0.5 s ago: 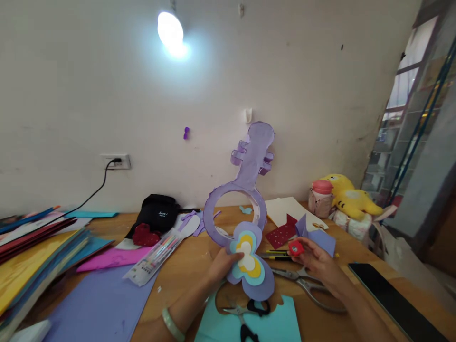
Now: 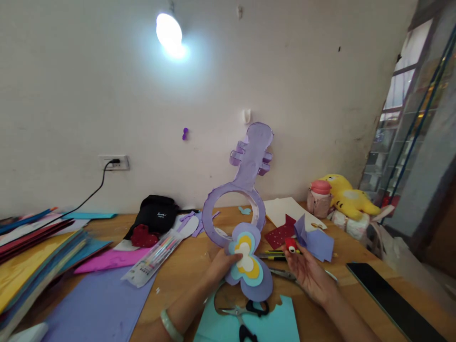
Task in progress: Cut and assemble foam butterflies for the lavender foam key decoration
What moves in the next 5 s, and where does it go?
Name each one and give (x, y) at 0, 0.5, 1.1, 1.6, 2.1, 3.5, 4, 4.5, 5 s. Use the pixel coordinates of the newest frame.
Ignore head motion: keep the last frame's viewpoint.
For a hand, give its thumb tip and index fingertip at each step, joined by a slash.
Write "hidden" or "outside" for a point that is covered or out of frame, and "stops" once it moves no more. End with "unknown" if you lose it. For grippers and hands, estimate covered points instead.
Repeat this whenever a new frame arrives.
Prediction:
layered foam butterfly: (247, 260) (247, 261) (246, 260) (241, 258) (191, 275) (190, 282) stops
small red craft punch: (291, 245) (291, 248) (290, 249) (288, 252) (280, 265) (303, 320) (303, 319) (304, 322) (296, 328)
left hand: (244, 255)/(242, 252) (245, 257)/(243, 254) (245, 257)/(242, 255) (236, 249)/(236, 246) (191, 250)/(194, 249) outside/(288, 341) outside/(290, 339) outside/(291, 340) outside
right hand: (291, 244)/(288, 248) (293, 246)/(290, 246) (294, 254)/(290, 244) (293, 254)/(285, 241) (276, 263)/(273, 257) (298, 325)/(294, 321) (296, 322)/(295, 323) (299, 328)/(295, 322) (299, 340)/(289, 322)

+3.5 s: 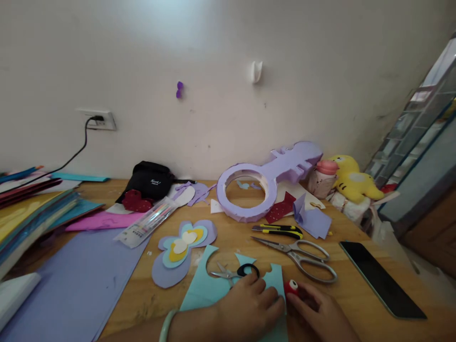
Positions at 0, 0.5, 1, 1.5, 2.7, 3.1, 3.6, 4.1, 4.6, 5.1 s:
small red craft punch: (292, 289) (293, 288) (292, 290) (283, 294) hidden (282, 298) (282, 299) (283, 301) (296, 298) (303, 303)
left hand: (277, 312)/(276, 306) (276, 314)/(278, 304) (274, 314)/(279, 304) (277, 318)/(271, 314) (281, 316)/(283, 301) (271, 305)/(284, 286) (267, 306)/(281, 295) (271, 306)/(289, 286) (281, 335)/(282, 273) (284, 341)/(282, 295)
right hand: (287, 293)/(282, 288) (286, 291)/(283, 290) (287, 295)/(284, 288) (285, 304)/(277, 288) (282, 285)/(278, 287) (283, 287)/(280, 292) (281, 288)/(287, 299) (280, 284)/(281, 290) (295, 298)/(291, 287) (309, 303)/(299, 292)

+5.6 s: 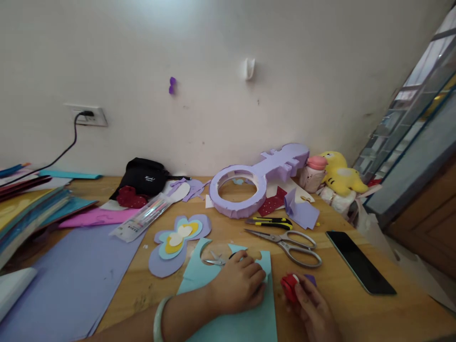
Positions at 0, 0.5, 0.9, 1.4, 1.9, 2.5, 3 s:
small red craft punch: (290, 286) (278, 273) (274, 277) (279, 279) (279, 283) (273, 284) (269, 288)
left hand: (262, 285)/(260, 282) (253, 263)/(258, 268) (249, 261)/(253, 263) (259, 285)/(261, 284) (262, 290)/(258, 292) (264, 301)/(260, 300) (271, 326)/(257, 309)
right hand: (295, 284)/(288, 279) (275, 271)/(275, 267) (268, 276)/(266, 264) (276, 283)/(277, 274) (275, 285)/(275, 277) (272, 283)/(269, 279) (269, 286)/(265, 283)

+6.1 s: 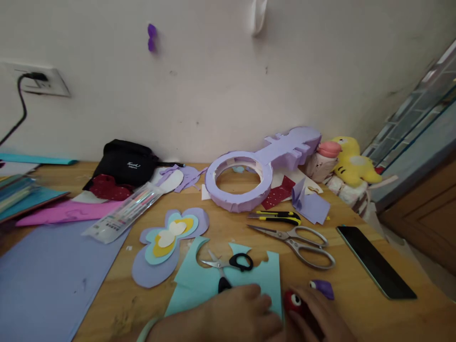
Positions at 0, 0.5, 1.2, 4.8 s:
small red craft punch: (294, 302) (293, 288) hidden hidden
teal foam sheet with cutouts: (227, 294) (236, 310) (240, 315) (230, 290)
left hand: outside/(272, 330) (252, 277)/(259, 275) (253, 267)/(252, 273) (256, 314)/(253, 260)
right hand: (294, 309)/(287, 291) (279, 279)/(273, 266) (264, 272)/(259, 268) (267, 259)/(263, 241)

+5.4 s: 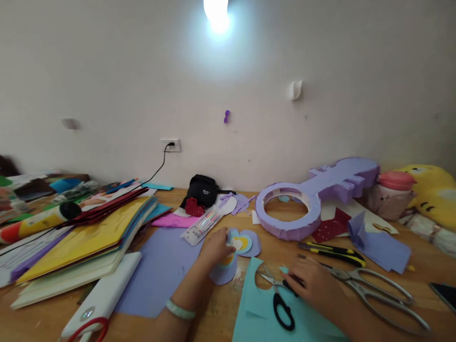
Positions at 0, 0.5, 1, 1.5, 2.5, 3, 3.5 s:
layered foam butterfly: (234, 251) (234, 251) (231, 268) (227, 227) (279, 269) (271, 247) (287, 244)
small black-handled scissors: (279, 289) (278, 290) (284, 285) (317, 239) (314, 241) (330, 261) (349, 267)
teal foam sheet with cutouts: (285, 312) (289, 326) stops
left hand: (229, 249)/(228, 232) (237, 254)/(231, 234) (231, 266)/(218, 248) (227, 222)/(226, 217) (274, 263)/(274, 263) unknown
right hand: (282, 274)/(286, 286) (290, 324)/(290, 293) (300, 282)/(296, 283) (311, 247)/(313, 251) (303, 257)/(301, 248) (296, 261)/(293, 251) (299, 254)/(307, 242)

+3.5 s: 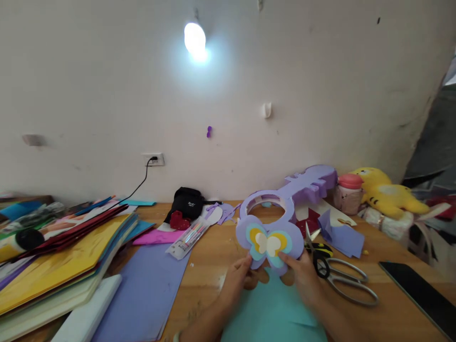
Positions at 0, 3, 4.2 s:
layered foam butterfly: (268, 243) (223, 252) (223, 252)
small black-handled scissors: (316, 255) hidden (279, 259)

